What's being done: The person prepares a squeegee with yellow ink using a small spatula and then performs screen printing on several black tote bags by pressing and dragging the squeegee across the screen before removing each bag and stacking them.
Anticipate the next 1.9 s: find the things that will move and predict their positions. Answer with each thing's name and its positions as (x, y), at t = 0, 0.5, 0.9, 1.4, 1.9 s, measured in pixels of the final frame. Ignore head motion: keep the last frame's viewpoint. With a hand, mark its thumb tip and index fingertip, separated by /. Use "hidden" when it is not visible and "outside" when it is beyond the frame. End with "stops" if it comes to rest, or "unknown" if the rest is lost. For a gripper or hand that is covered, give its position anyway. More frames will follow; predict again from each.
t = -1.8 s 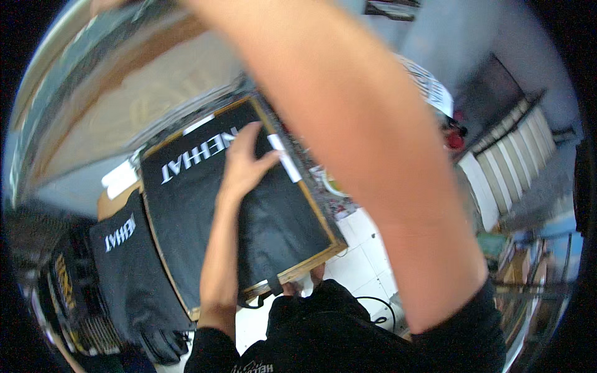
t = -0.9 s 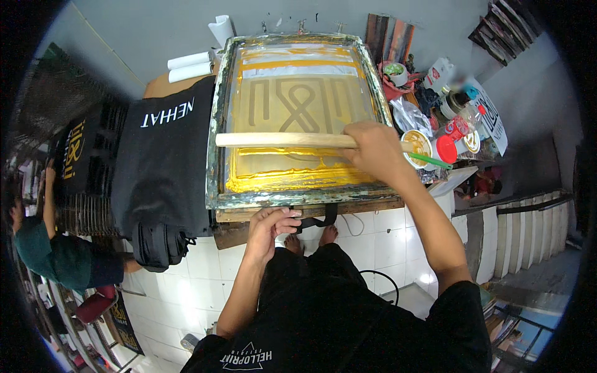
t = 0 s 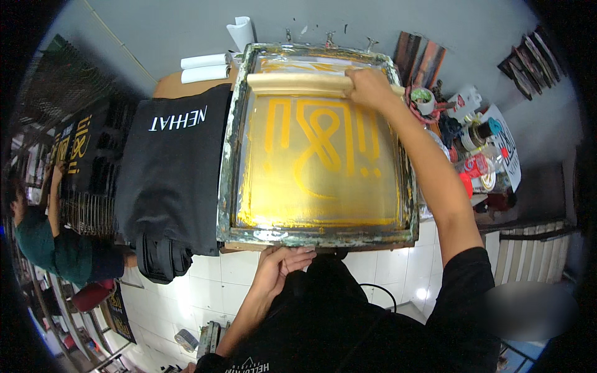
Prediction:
wooden squeegee: (322, 86) (322, 111) (329, 72) (323, 77) (324, 118)
left hand: (291, 249)/(302, 246) (276, 252)/(295, 254) (272, 85)/(270, 67) (280, 79)/(271, 72) (275, 120)/(268, 111)
right hand: (344, 95)/(348, 79) (343, 116)/(344, 103) (348, 81)/(351, 67) (340, 91)/(361, 79) (342, 132)/(367, 118)

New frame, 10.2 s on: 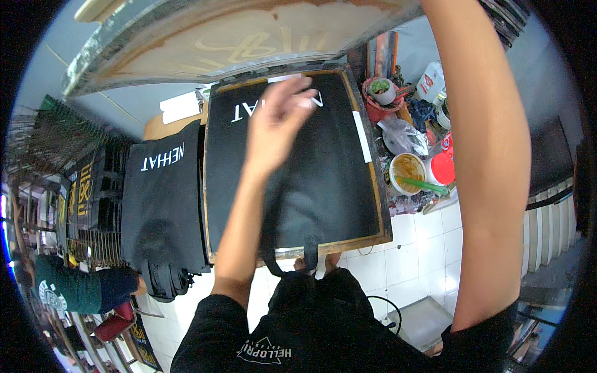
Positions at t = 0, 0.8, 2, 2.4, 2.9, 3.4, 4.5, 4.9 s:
wooden squeegee: (98, 9) (263, 113) (260, 73) (255, 77) (248, 112) (242, 180) (285, 119) (270, 80)
screen printing frame: (247, 37) (272, 160) (269, 159) (268, 159) (269, 164) (273, 174) (279, 158) (276, 160)
left hand: (309, 107)/(302, 82) (247, 258)/(261, 255) (192, 232)/(195, 227) (192, 233)/(197, 228) (190, 232)/(196, 227) (176, 242)/(192, 225) (179, 240)/(191, 230) (180, 239)/(192, 228)
right hand: outside (299, 121)/(306, 106) (267, 79)/(280, 66) (256, 84)/(273, 70) (253, 115)/(263, 93) (245, 186)/(243, 164) (296, 121)/(291, 112) (275, 84)/(279, 72)

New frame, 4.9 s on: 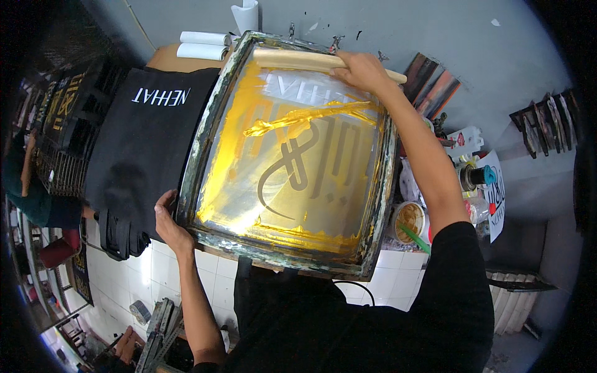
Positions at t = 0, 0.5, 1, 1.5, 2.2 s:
wooden squeegee: (328, 65) (332, 66) (354, 104) (377, 170) (344, 161)
screen printing frame: (294, 154) (276, 156) (251, 158) (248, 162) (249, 156)
left hand: (156, 205)/(172, 192) (176, 203)/(184, 188) (199, 210)/(192, 182) (203, 211)/(193, 179) (202, 210)/(195, 179)
right hand: (331, 72)/(340, 61) (331, 74)/(355, 70) (349, 106)/(378, 110) (368, 170)/(393, 186) (335, 150)/(357, 174)

